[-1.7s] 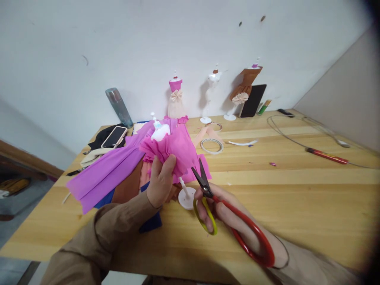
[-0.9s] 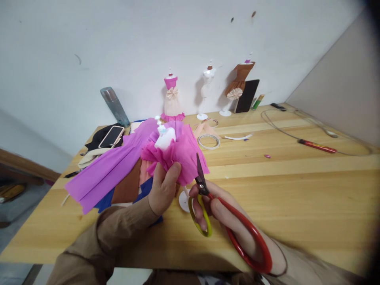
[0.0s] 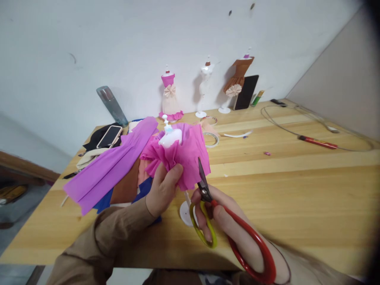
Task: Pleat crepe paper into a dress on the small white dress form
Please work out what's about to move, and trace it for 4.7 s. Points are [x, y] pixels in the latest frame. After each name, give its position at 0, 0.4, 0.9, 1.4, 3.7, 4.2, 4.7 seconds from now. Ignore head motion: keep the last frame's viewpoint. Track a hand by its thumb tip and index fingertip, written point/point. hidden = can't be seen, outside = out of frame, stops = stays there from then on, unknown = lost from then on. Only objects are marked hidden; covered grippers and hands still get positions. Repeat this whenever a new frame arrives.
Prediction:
small white dress form wrapped in pink and purple crepe paper: [178, 162] [180, 164] [184, 168] hidden [170, 160] [177, 158] [173, 157]
scissors with red and yellow handles: [215, 212] [219, 207] [219, 206] [220, 211] [224, 175] [220, 189] [220, 189]
left hand: [180, 164]/[179, 169] [182, 167]/[183, 169] [187, 170]/[189, 172] unknown
right hand: [216, 203]/[194, 203] [221, 199]/[198, 200] [216, 202]/[203, 211] [216, 200]/[198, 206] [226, 176]/[229, 172] [191, 148]/[189, 148] [185, 146]/[193, 154]

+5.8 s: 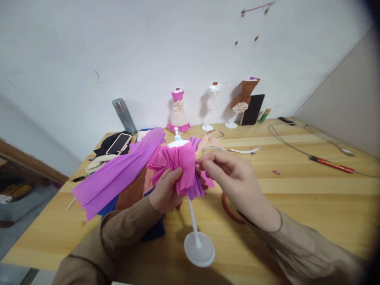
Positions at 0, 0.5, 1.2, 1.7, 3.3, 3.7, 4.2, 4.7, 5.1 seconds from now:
small white dress form wrapped in pink and purple crepe paper: [183, 173] [186, 173] [187, 175] [186, 174] [179, 169] [188, 175] [186, 175] [187, 177] [189, 178]
left hand: [185, 167]/[191, 176] [189, 176]/[187, 176] [193, 184]/[193, 176] unknown
right hand: [200, 161]/[199, 172] [191, 174]/[198, 181] [190, 175]/[194, 177] [192, 175]/[198, 182] [191, 172]/[197, 175] [198, 171]/[207, 181] [195, 168]/[206, 177] [190, 173]/[209, 185] [196, 172]/[211, 184]

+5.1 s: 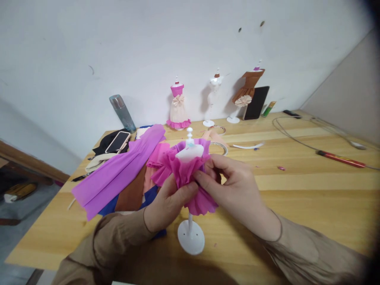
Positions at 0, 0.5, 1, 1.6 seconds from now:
small white dress form wrapped in pink and purple crepe paper: [190, 177] [187, 177] [191, 178] [186, 166]
left hand: [197, 183]/[198, 174] [194, 178]/[196, 176] [200, 183]/[200, 181] [195, 176]/[192, 172]
right hand: [197, 171]/[213, 184] [197, 174]/[197, 184] [190, 173]/[208, 181] [195, 171]/[196, 186]

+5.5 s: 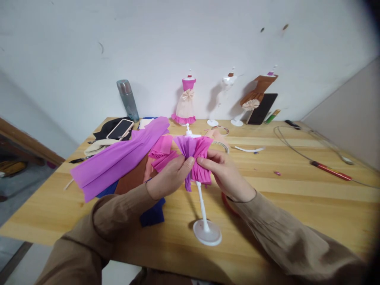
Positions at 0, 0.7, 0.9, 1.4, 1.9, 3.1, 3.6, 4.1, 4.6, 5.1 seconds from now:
small white dress form wrapped in pink and purple crepe paper: [195, 165] [194, 166] [195, 167] [197, 169] [196, 166] [196, 170] [200, 166] [202, 164] stops
right hand: [195, 159]/[192, 157] [195, 160]/[192, 159] [195, 160]/[192, 160] [194, 160]/[194, 164] [193, 158]/[194, 165] [191, 161]/[194, 166] [194, 157]/[199, 165] [198, 153]/[201, 160] stops

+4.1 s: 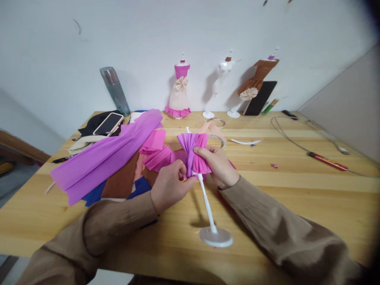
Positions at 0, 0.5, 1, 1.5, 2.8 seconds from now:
left hand: [193, 178]/[182, 178] [186, 181]/[180, 185] [196, 179]/[193, 165] [194, 175]/[185, 176] [188, 168]/[180, 176]

